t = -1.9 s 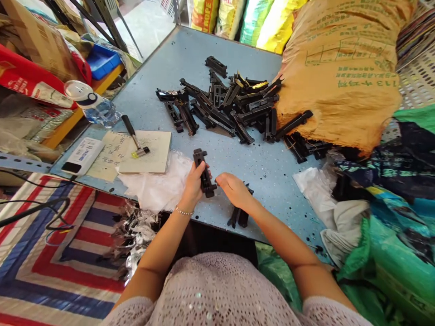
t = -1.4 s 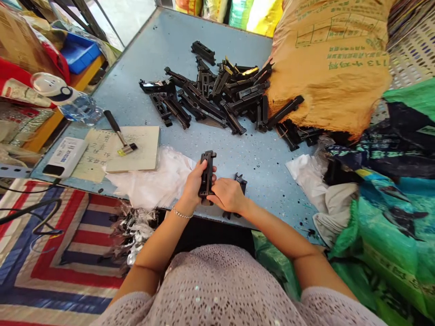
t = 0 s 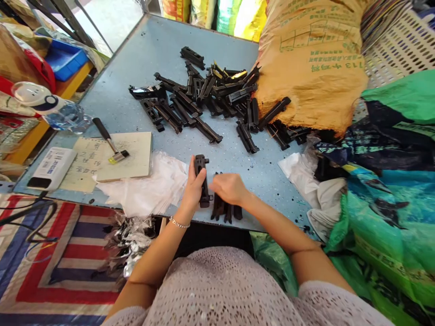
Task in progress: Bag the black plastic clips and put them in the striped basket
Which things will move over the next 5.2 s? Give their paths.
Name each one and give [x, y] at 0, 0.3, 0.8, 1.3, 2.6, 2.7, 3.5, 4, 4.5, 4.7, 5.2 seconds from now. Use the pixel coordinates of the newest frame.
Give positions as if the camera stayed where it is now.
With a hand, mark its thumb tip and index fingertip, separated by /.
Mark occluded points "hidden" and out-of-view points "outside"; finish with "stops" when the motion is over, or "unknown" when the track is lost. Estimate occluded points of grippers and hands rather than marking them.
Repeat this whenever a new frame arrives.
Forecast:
black plastic clip: [202, 180] [214, 198] [223, 200] stops
black plastic clip: [247, 138] [243, 137] [208, 180] [197, 192] [210, 198] stops
black plastic clip: [207, 129] [207, 129] [207, 129] [207, 129] [196, 189] [195, 194] [187, 246] [194, 190] [175, 182] [182, 208] [154, 218]
clear plastic bag: hidden hidden hidden hidden hidden hidden hidden [166, 195] [164, 198] [164, 190] [160, 211]
left hand: [205, 169]/[196, 158] [218, 184]/[206, 169] [211, 171]/[209, 165] [200, 181]/[198, 174] [193, 173]/[197, 176] unknown
right hand: [211, 179]/[216, 182] [246, 141]/[247, 140] [210, 154]/[215, 161] [218, 143]/[216, 147] [209, 205]/[212, 206] [226, 198]/[227, 193] [211, 222]/[196, 215] [198, 205]/[195, 202] [181, 193]/[180, 192] [188, 214]/[184, 220] [180, 232]/[177, 233]

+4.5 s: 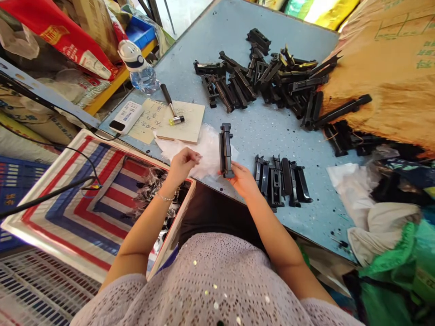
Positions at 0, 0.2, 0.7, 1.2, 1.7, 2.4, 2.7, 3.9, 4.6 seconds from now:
black plastic clip: [268, 180] [268, 180] [268, 180] [268, 180] [268, 180] [268, 180] [268, 180] [252, 186] [221, 159]
black plastic clip: [259, 172] [259, 172] [259, 172] [256, 176] [240, 172] [231, 163] [238, 168] hidden hidden
black plastic clip: [226, 151] [230, 174] [205, 175] hidden hidden hidden hidden hidden hidden
clear plastic bag: [209, 165] [210, 158] [206, 173] [165, 186] hidden hidden hidden hidden hidden
clear plastic bag: hidden hidden hidden hidden [209, 161] [215, 174] [218, 163] hidden hidden
left hand: [200, 160]/[197, 160] [200, 162]/[207, 155] [212, 216]/[224, 204] [177, 194]/[173, 195] [200, 160]/[196, 163] [214, 166]/[203, 165] [203, 161]/[211, 153] unknown
right hand: [228, 163]/[224, 164] [231, 183]/[223, 188] [219, 197]/[215, 197] [257, 184]/[261, 177] [247, 182]/[242, 172] [230, 175]/[227, 173] [236, 182]/[232, 176] [262, 176]/[253, 173] [225, 167]/[220, 169]

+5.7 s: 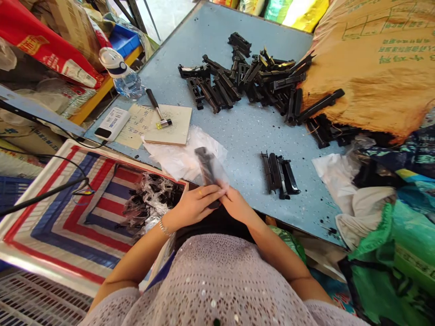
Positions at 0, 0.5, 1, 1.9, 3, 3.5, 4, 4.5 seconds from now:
black plastic clip: [272, 172] [272, 173] [238, 166] [230, 154] [223, 145] [241, 156] [228, 168] [229, 169]
clear plastic bag: [211, 168] [154, 185] hidden hidden hidden hidden hidden hidden
clear plastic bag: hidden hidden [193, 160] [209, 163] [210, 164] [215, 161] [226, 166] [227, 167]
left hand: [213, 210]/[228, 194] [167, 195]/[165, 197] [181, 167]/[184, 169] [206, 160]/[204, 163] [215, 163]/[213, 154] [204, 159]/[210, 148] [228, 193]/[247, 178] [223, 195]/[228, 174]
right hand: [215, 191]/[208, 186] [274, 167]/[264, 155] [250, 181]/[248, 171] [239, 163]/[227, 167] [227, 159]/[222, 160] [246, 168]/[241, 168] [233, 172]/[233, 167] [231, 177]/[233, 174]

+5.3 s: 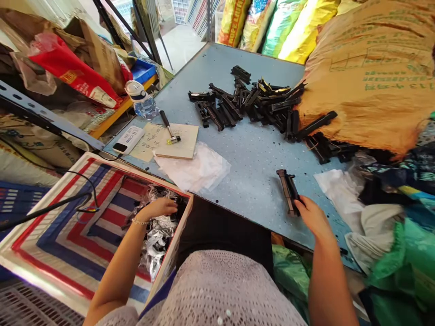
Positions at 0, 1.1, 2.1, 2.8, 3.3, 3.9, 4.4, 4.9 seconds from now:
black plastic clip: [289, 191] [231, 174] [255, 170] [247, 174] [255, 170] [238, 161] [252, 168] [252, 168]
stack of clear plastic bags: [194, 168] [194, 168] [194, 168] [194, 168] [194, 168] [200, 169] [201, 180] [199, 173]
clear plastic bag: hidden [217, 188] [228, 188] [228, 185] [231, 183] hidden hidden hidden
right hand: [293, 200]/[291, 196] [228, 182]/[227, 180] [249, 181]/[244, 177] [246, 185]/[241, 186] [250, 181]/[247, 180] [242, 171]/[239, 169] [201, 174]/[201, 165] unknown

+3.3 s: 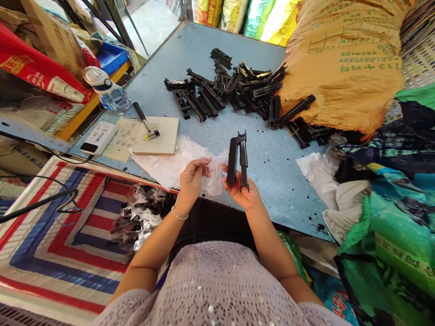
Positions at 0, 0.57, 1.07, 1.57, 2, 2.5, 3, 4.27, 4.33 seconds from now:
black plastic clip: [237, 161] [222, 153] [236, 159] [236, 159] [236, 159] [237, 159] [215, 159] hidden hidden
stack of clear plastic bags: [172, 166] [183, 165] [184, 176] [181, 169] [179, 163] stops
clear plastic bag: [214, 177] hidden hidden hidden hidden [194, 171] [199, 168] [145, 231] [142, 234]
left hand: [205, 166]/[205, 163] [159, 162]/[159, 156] [169, 163]/[171, 140] [152, 151]/[163, 136] [159, 160]/[168, 149] [188, 169]/[188, 173] [186, 173]/[194, 166] unknown
right hand: [234, 173]/[230, 172] [227, 163]/[223, 160] [183, 170]/[184, 160] unknown

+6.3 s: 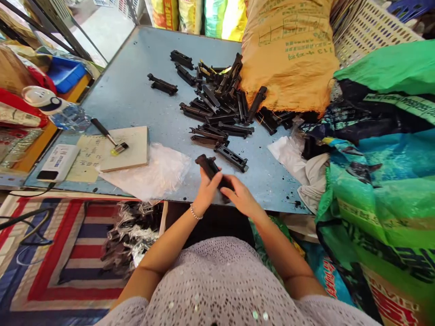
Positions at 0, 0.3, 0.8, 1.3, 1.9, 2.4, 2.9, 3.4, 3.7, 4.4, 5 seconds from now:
black plastic clip: [213, 177] [207, 190] [210, 181] [219, 177] stops
black plastic clip: [232, 158] [232, 158] [225, 154] [213, 185] [198, 167] [204, 171] [213, 178] stops
black plastic clip: [207, 140] [207, 140] [207, 140] [207, 140] [198, 143] [199, 166] [201, 172] [204, 178] [204, 178] [204, 178] hidden
black plastic clip: [213, 132] [213, 132] [213, 132] [213, 132] [213, 132] [213, 132] [213, 132] [202, 143] [194, 168] [200, 176] hidden
black plastic clip: [237, 130] [237, 130] [237, 130] [237, 130] [237, 130] [237, 130] [237, 130] [237, 130] [237, 130] [231, 129] [204, 165]
left hand: [216, 175]/[212, 162] [210, 178]/[211, 170] [211, 175]/[203, 168] [216, 173]/[220, 169] [201, 168]/[200, 158] [196, 156]/[204, 157] unknown
right hand: [231, 181]/[228, 173] [213, 174]/[217, 176] [226, 163]/[228, 159] [218, 167]/[220, 167] [206, 150]/[205, 148] [207, 154]/[208, 163] [200, 175]/[205, 181] [214, 147]/[212, 147] [201, 153]/[207, 159] [237, 132]/[235, 126] [213, 156]/[214, 165]

